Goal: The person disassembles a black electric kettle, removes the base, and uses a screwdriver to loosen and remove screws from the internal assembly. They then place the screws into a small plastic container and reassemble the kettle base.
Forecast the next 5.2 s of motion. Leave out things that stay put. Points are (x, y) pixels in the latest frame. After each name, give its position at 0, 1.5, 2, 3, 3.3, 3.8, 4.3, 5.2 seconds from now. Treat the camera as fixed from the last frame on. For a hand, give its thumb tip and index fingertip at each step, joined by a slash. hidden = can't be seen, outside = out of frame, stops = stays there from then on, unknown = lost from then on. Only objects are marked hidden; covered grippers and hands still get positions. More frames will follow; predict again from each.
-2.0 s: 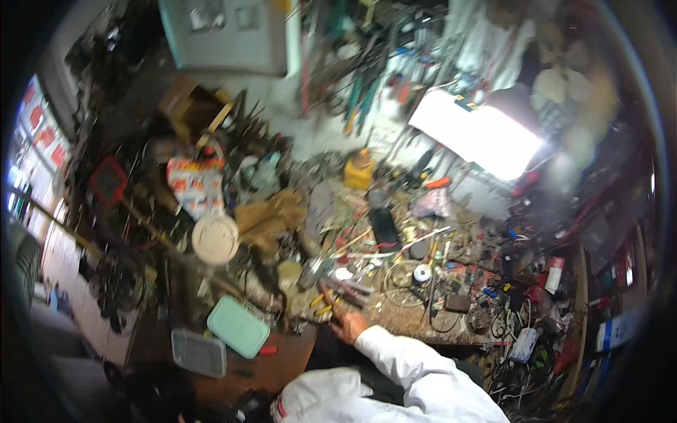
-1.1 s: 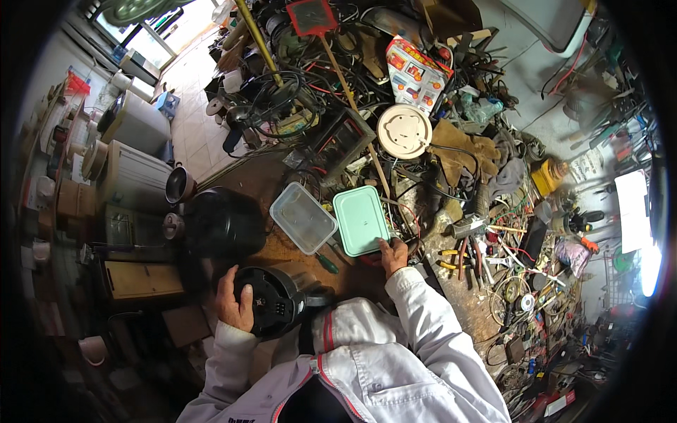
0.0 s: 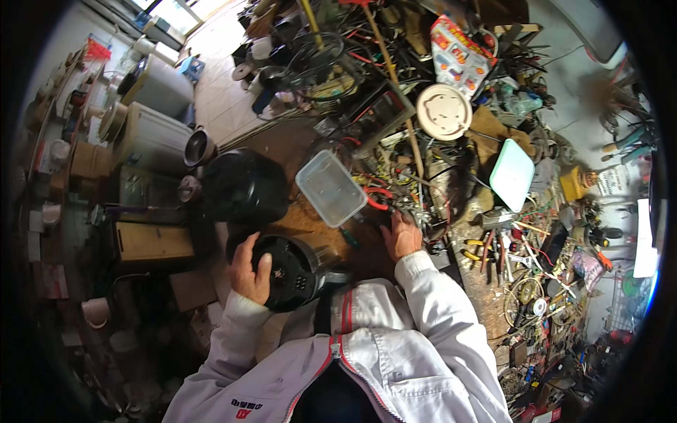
long black-handled screwdriver: hidden (380, 297) (381, 294) (378, 291) (378, 291) (378, 279) (376, 270) (384, 279)
left hand: (267, 255)/(257, 234) (261, 255)/(253, 234) (248, 246)/(258, 241) (247, 245)/(261, 241) (248, 245)/(261, 242) stops
right hand: (382, 227)/(393, 214) (395, 310)/(398, 298) (394, 305)/(404, 297) (388, 302)/(402, 298) (389, 301)/(404, 298) (390, 290)/(407, 286) (390, 278)/(405, 272) (397, 288)/(407, 284)

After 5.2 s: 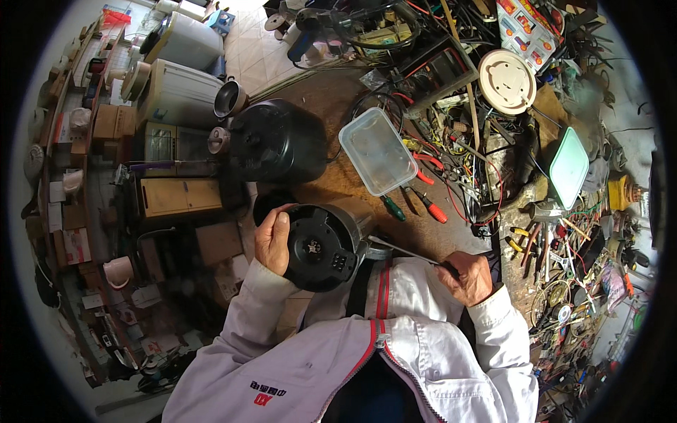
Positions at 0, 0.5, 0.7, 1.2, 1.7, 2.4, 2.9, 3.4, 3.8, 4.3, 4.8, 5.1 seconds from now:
black electric kettle jug: (323, 244) (322, 243) (322, 243) (325, 242) (323, 244) (330, 241) (327, 241) (327, 241) (321, 245) (323, 243) (330, 239) (336, 238)
long black-handled screwdriver: (425, 259) (404, 269) (405, 279) (400, 291) (397, 299) (391, 295) (390, 293) (390, 294) (390, 292) (387, 288) (394, 298) (407, 303)
left hand: (284, 213)/(297, 209) (281, 211)/(305, 197) (284, 214)/(310, 194) (289, 214)/(315, 193) (321, 247)/(313, 231) (320, 244)/(313, 237) (310, 235)/(314, 233) (311, 236)/(317, 239) (302, 233)/(308, 208) (297, 226)/(299, 199) (292, 216)/(313, 191) (302, 218)/(319, 191)
right hand: (437, 272)/(448, 268) (401, 293)/(413, 295) (395, 296)/(405, 302) (385, 307)/(390, 314) (383, 311)/(389, 320) (378, 312)/(385, 320) (375, 311)/(384, 319) (375, 310)/(384, 321) (374, 309)/(383, 318) (373, 309)/(382, 318) (380, 315)/(388, 325) (391, 320)/(399, 330)

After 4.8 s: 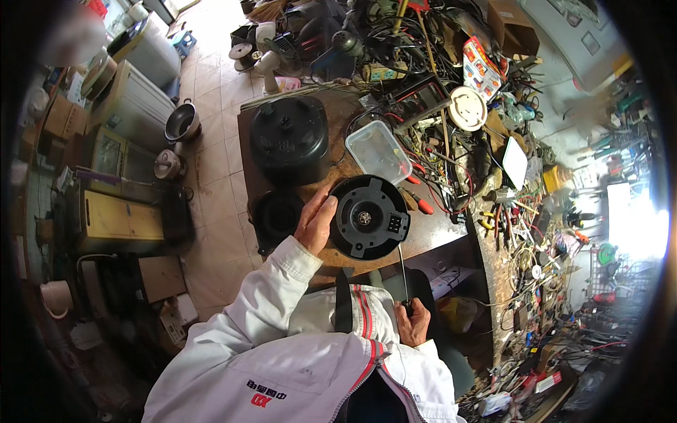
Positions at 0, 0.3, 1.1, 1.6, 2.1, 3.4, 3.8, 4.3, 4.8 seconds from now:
black electric kettle jug: (366, 218) (370, 217) (367, 219) (400, 229) (446, 232) (441, 237) (408, 244) (365, 248) (383, 241)
long black-handled screwdriver: (405, 283) (419, 284) (432, 234) (432, 221) (454, 223) (446, 222) (423, 223) (384, 213) (422, 174)
left hand: (333, 196)/(344, 177) (338, 200)/(347, 179) (335, 199)/(346, 181) (381, 212)/(378, 191) (449, 219)/(430, 188) (445, 227)/(423, 193) (387, 237)/(378, 206) (327, 247)/(324, 218) (389, 287)/(395, 224)
right hand: (397, 303)/(404, 312) (408, 304)/(416, 314) (421, 257)/(418, 262) (433, 238)/(426, 227) (462, 243)/(450, 231) (455, 248)/(444, 233) (434, 250)/(424, 231) (407, 237)/(390, 225) (420, 203)/(430, 181)

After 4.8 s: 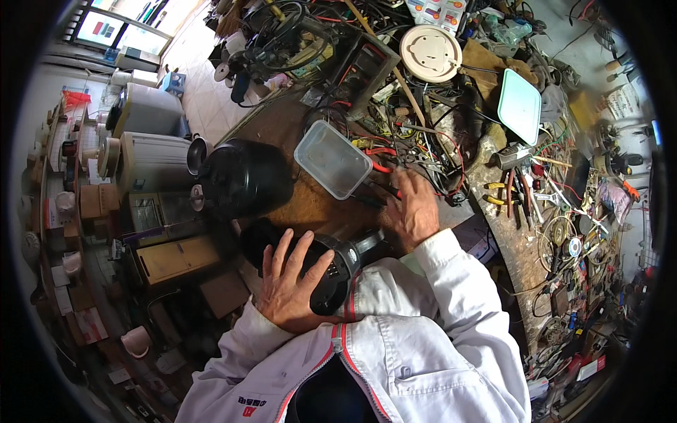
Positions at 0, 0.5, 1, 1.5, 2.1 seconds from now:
left hand: (340, 313)/(330, 254) (321, 315)/(343, 268) (326, 310)/(338, 270) (327, 303)/(318, 247) (344, 296)/(298, 234)
right hand: (393, 199)/(399, 170) (366, 268)/(364, 236) (364, 264)/(363, 237) (361, 268)/(361, 240) (368, 258)/(360, 244)

